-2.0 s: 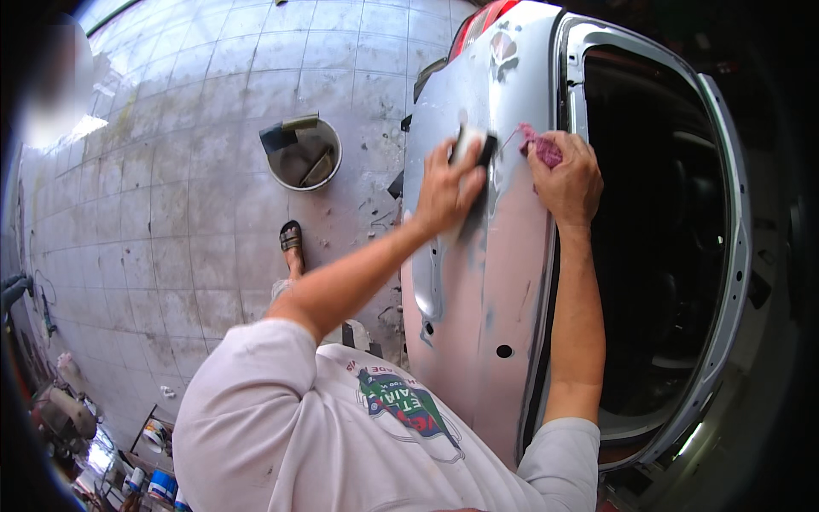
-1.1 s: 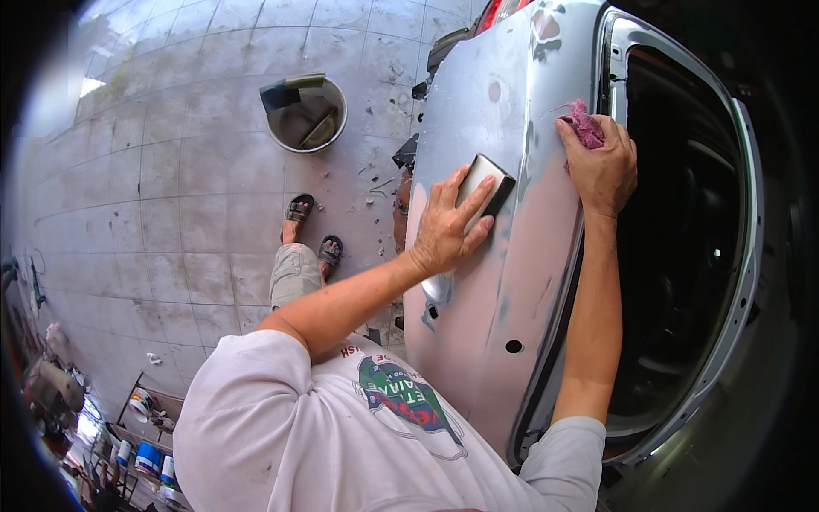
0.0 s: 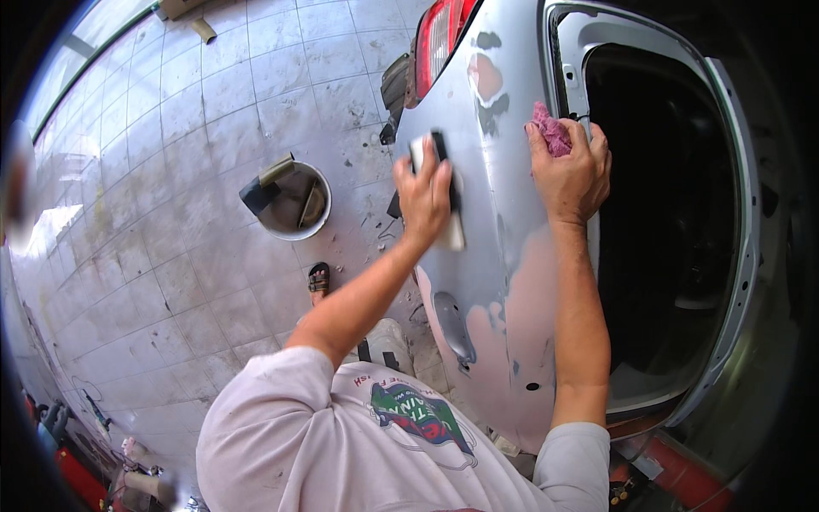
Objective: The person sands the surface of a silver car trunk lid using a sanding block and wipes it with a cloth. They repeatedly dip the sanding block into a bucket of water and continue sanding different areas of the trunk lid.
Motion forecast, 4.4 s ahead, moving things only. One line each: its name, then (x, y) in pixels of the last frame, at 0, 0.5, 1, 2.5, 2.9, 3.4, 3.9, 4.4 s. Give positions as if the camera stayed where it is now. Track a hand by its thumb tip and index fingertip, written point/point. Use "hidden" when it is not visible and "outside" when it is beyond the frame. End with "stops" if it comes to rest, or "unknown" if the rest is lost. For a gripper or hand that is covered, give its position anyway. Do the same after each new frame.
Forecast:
white sanding block: (439, 192) (439, 135) (433, 91) (448, 254) (420, 212) (407, 189) (412, 212) (424, 215)
black sandpaper sheet: (447, 169) (457, 113) (451, 63) (457, 230) (413, 183) (403, 160) (407, 180) (433, 193)
pink cloth: (552, 132) (544, 122) (539, 117) (509, 313) (489, 266) (506, 262) (562, 233) (564, 227)
left hand: (446, 157)/(429, 130) (454, 118)/(450, 94) (458, 80)/(445, 49) (456, 240)/(439, 216) (431, 192)/(412, 175) (415, 172)/(397, 157) (419, 195)/(403, 176) (438, 211)/(419, 189)
right hand: (530, 129)/(558, 122) (526, 120)/(555, 114) (523, 118)/(552, 112) (502, 302)/(503, 294) (486, 268)/(502, 267) (501, 262)/(507, 261) (558, 234)/(558, 214) (553, 229)/(555, 209)

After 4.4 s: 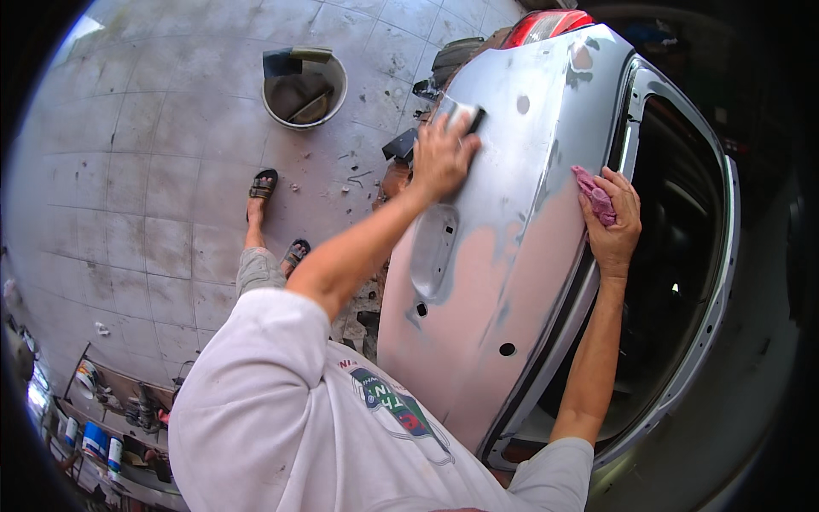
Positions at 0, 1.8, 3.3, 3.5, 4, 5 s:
white sanding block: (453, 141) (502, 75) (301, 105) (314, 124) (280, 120) (238, 130)
black sandpaper sheet: (475, 125) (527, 66) (418, 158) (400, 143) (343, 78) (235, 138)
pink cloth: (595, 196) (575, 199) (423, 229) (414, 223) (364, 158) (270, 132)
left hand: (470, 143)/(462, 117) (532, 79)/(526, 54) (319, 63)/(360, 81) (333, 52)/(366, 94) (320, 37)/(343, 56) (214, 115)/(249, 133)
right hand: (583, 196)/(596, 175) (565, 207)/(586, 189) (442, 167)/(431, 157) (427, 156)/(416, 146) (367, 93)/(360, 104) (255, 142)/(275, 137)

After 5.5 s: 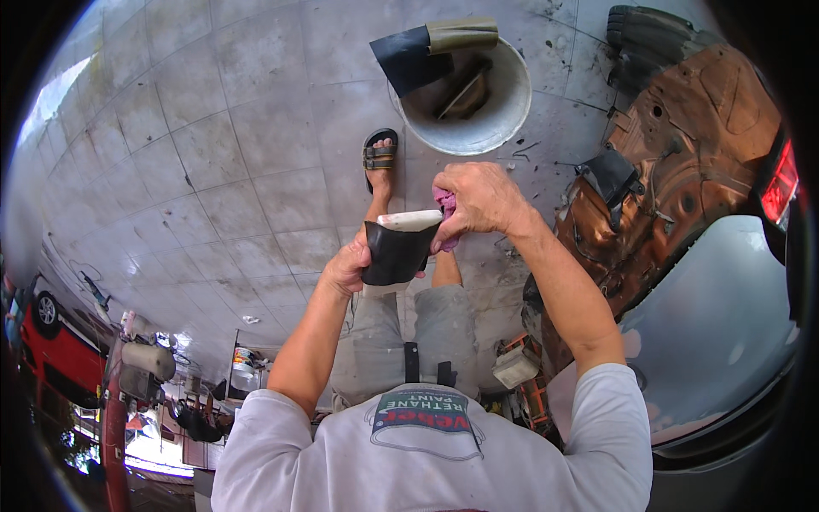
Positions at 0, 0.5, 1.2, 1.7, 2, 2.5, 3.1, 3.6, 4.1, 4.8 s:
white sanding block: (399, 246) (327, 204) (368, 209) (407, 197) (389, 200) (615, 318) (487, 289) (549, 315) (650, 372) (662, 293)
black sandpaper sheet: (398, 252) (325, 200) (367, 202) (407, 198) (391, 196) (655, 300) (497, 280) (557, 312) (660, 377) (675, 297)
pink cloth: (445, 207) (440, 156) (435, 112) (437, 110) (438, 108) (652, 448) (727, 379) (623, 425) (693, 417) (710, 405)
left hand: (360, 252)/(413, 226) (293, 215)/(333, 180) (354, 206)/(373, 203) (398, 199)/(406, 188) (377, 195)/(394, 193) (653, 325)/(655, 276) (506, 289)/(496, 259) (565, 324)/(556, 285) (654, 382)/(663, 363) (669, 309)/(672, 277)
right hand: (434, 250)/(447, 195) (421, 102)/(435, 90) (428, 126)/(427, 119) (418, 84)/(418, 73) (424, 113)/(436, 108) (654, 456)/(668, 441) (700, 370)/(708, 361) (611, 427)/(608, 425) (674, 411)/(692, 411) (686, 401)/(712, 395)

